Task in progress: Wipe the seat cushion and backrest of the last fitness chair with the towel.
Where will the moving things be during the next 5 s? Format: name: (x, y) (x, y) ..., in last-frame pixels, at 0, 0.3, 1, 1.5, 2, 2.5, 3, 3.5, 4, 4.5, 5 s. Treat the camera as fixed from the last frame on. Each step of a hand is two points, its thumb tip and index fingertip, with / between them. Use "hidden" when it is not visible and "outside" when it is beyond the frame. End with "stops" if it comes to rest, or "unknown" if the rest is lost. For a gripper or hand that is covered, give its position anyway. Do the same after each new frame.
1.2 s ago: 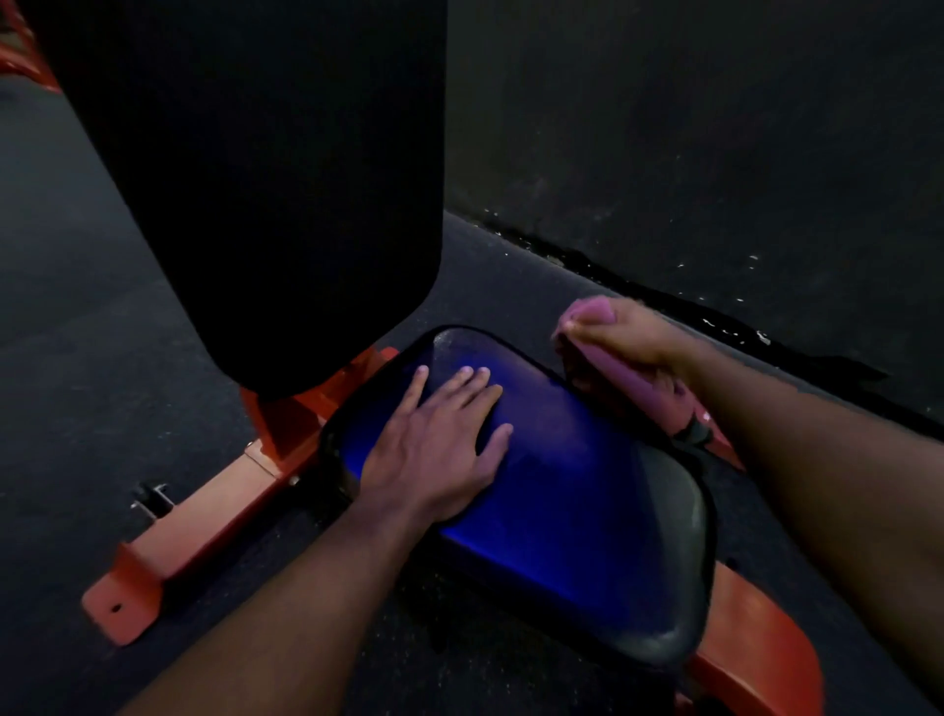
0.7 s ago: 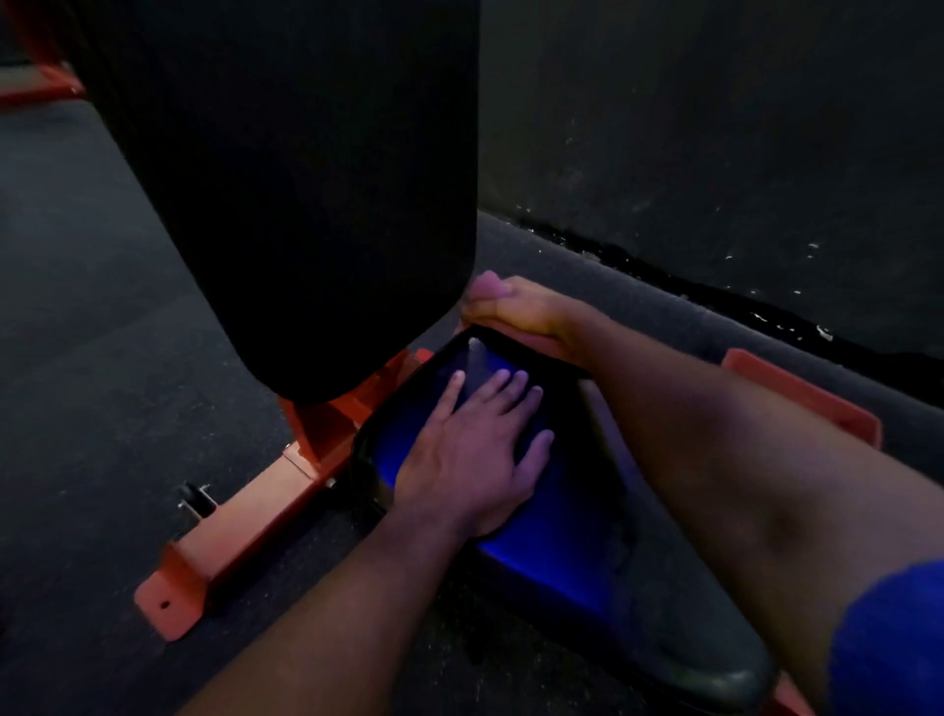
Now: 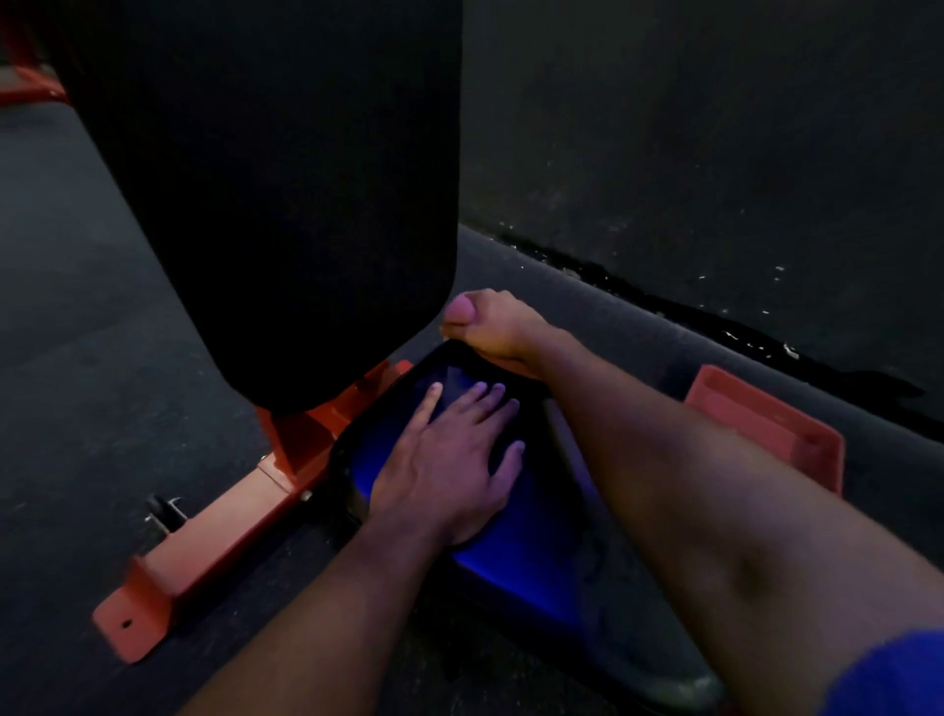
pink and gray towel: (479, 332) (621, 408) (766, 675) (644, 626) (609, 602) (581, 598) (426, 490) (534, 535) (386, 414) (512, 355) (409, 397)
left hand: (522, 437)/(517, 386) (517, 438)/(514, 388) (533, 474)/(529, 409) (519, 468)/(522, 415) (518, 468)/(525, 420) (409, 406)/(432, 338) (283, 232)/(324, 138) (285, 224)/(325, 148) (300, 227)/(326, 156) (302, 230)/(324, 161) (308, 234)/(325, 159)
right hand: (443, 329)/(453, 330) (575, 374)/(594, 372) outside outside/(508, 685) (498, 710)/(458, 663) outside/(431, 693) (329, 573)/(283, 511) (445, 661)/(415, 616) (310, 518)/(281, 512) (442, 358)/(441, 353) (321, 478)/(309, 461)

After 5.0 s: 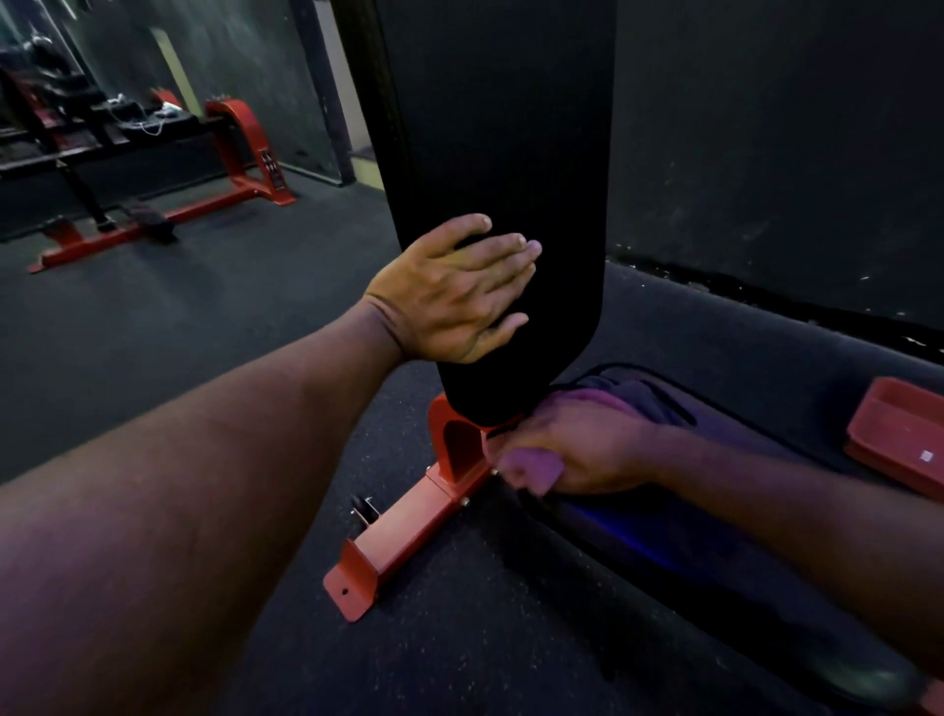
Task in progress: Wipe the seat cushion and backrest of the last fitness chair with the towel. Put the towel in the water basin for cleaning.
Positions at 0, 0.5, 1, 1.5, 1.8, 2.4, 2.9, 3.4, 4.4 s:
pink and gray towel: (583, 413) (585, 430) (663, 391) hidden hidden hidden hidden outside outside
left hand: (520, 303)/(528, 251) (519, 302)/(528, 251) (521, 338)/(524, 297) outside unknown
right hand: (523, 473)/(510, 462) (527, 483)/(517, 471) (610, 346)/(606, 350) unknown

